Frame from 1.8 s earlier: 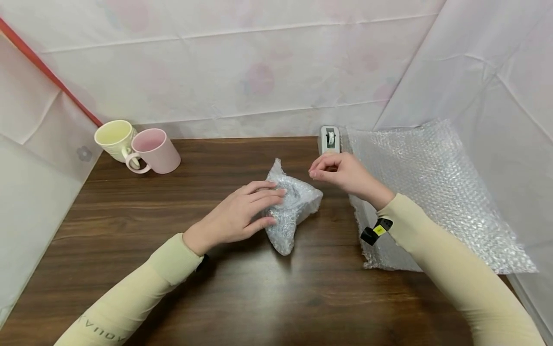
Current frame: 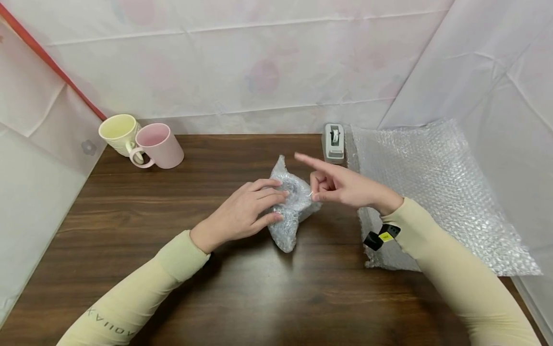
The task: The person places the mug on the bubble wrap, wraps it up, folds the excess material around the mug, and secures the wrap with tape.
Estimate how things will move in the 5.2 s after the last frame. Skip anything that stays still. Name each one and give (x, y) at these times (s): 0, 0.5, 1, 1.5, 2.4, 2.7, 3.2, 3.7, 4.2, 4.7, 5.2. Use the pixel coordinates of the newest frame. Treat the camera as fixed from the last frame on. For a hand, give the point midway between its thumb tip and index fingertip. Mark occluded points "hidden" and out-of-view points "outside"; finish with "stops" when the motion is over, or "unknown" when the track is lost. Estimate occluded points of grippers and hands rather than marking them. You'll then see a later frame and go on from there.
piece of clear tape: (309, 195) (306, 186) (292, 185) hidden hidden hidden hidden hidden hidden hidden hidden
left hand: (278, 209) (278, 210) (278, 211) (278, 211) (277, 211) (279, 211) (281, 209) (282, 209) (280, 211) (285, 226) (278, 226)
right hand: (295, 180) (292, 178) (284, 186) (287, 188) (296, 186) (298, 187) (296, 188) (297, 188) (301, 187) (301, 192) (298, 194)

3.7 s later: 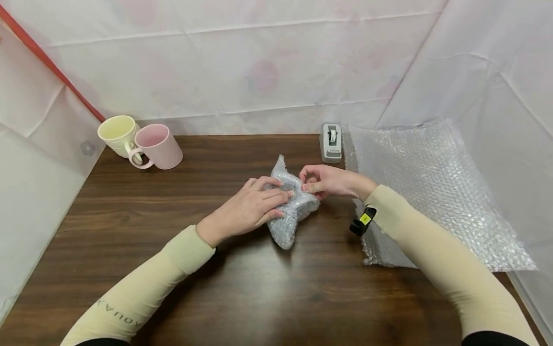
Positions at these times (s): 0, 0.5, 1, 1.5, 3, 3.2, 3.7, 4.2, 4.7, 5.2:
dark mug in bubble wrap: (289, 203) (289, 204) (285, 204) (283, 204) (178, 211) (163, 211) (131, 210) (123, 201) stops
left hand: (280, 208) (278, 209) (283, 224) (276, 225) (170, 224) (153, 223) (127, 217) (117, 206) (114, 193) (97, 149)
right hand: (295, 187) (299, 186) (299, 191) (296, 192) (369, 191) stops

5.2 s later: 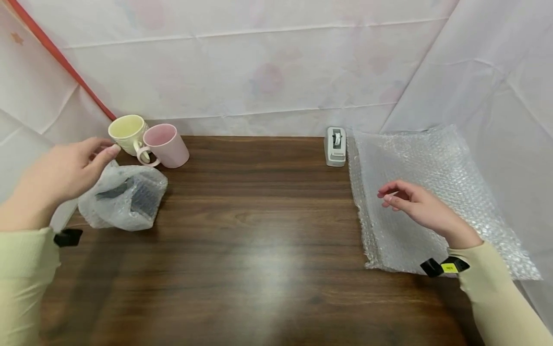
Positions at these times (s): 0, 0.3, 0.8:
left hand: (108, 146) (132, 128) unknown

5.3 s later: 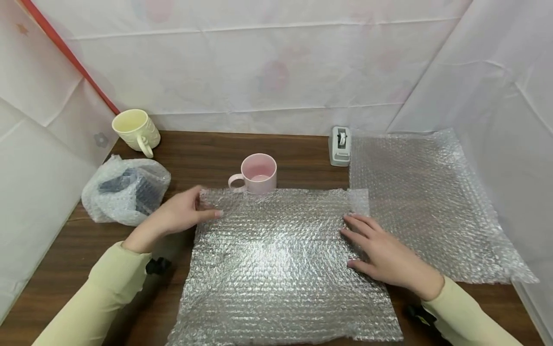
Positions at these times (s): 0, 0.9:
left hand: (208, 206) (232, 187)

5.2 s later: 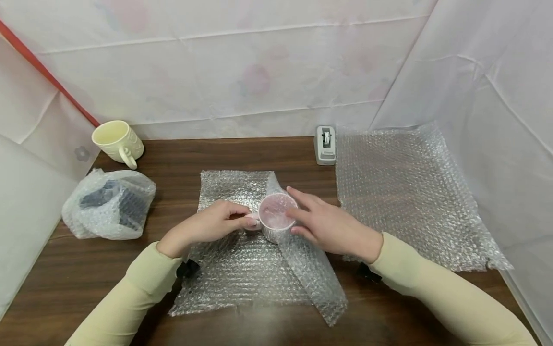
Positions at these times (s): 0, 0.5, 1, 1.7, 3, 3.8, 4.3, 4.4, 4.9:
bubble wrap sheet: (264, 248) (264, 248) (263, 247) (271, 255) (269, 257) (289, 246) stops
left hand: (245, 226) (200, 175) (219, 181) (270, 221) (201, 254) (243, 215) (258, 199) (258, 200) (261, 206)

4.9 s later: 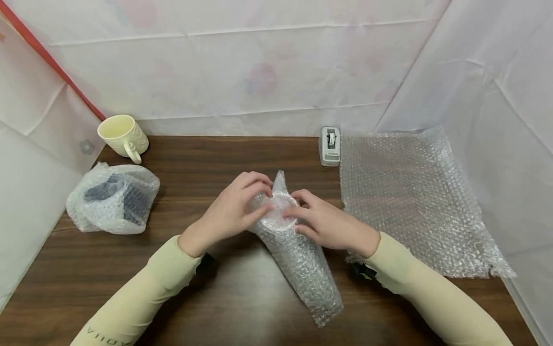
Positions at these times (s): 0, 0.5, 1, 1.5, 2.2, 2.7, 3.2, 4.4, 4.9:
bubble wrap sheet: (294, 245) (295, 246) (295, 245) (295, 244) (282, 230) (278, 224) (281, 222) stops
left hand: (264, 206) (266, 233) (266, 233) (267, 231) (270, 232) (265, 228) (266, 228) (271, 230) (272, 212)
right hand: (281, 224) (285, 221) (311, 294) (315, 301) (291, 233) (275, 200) (277, 192) (286, 195) (285, 196)

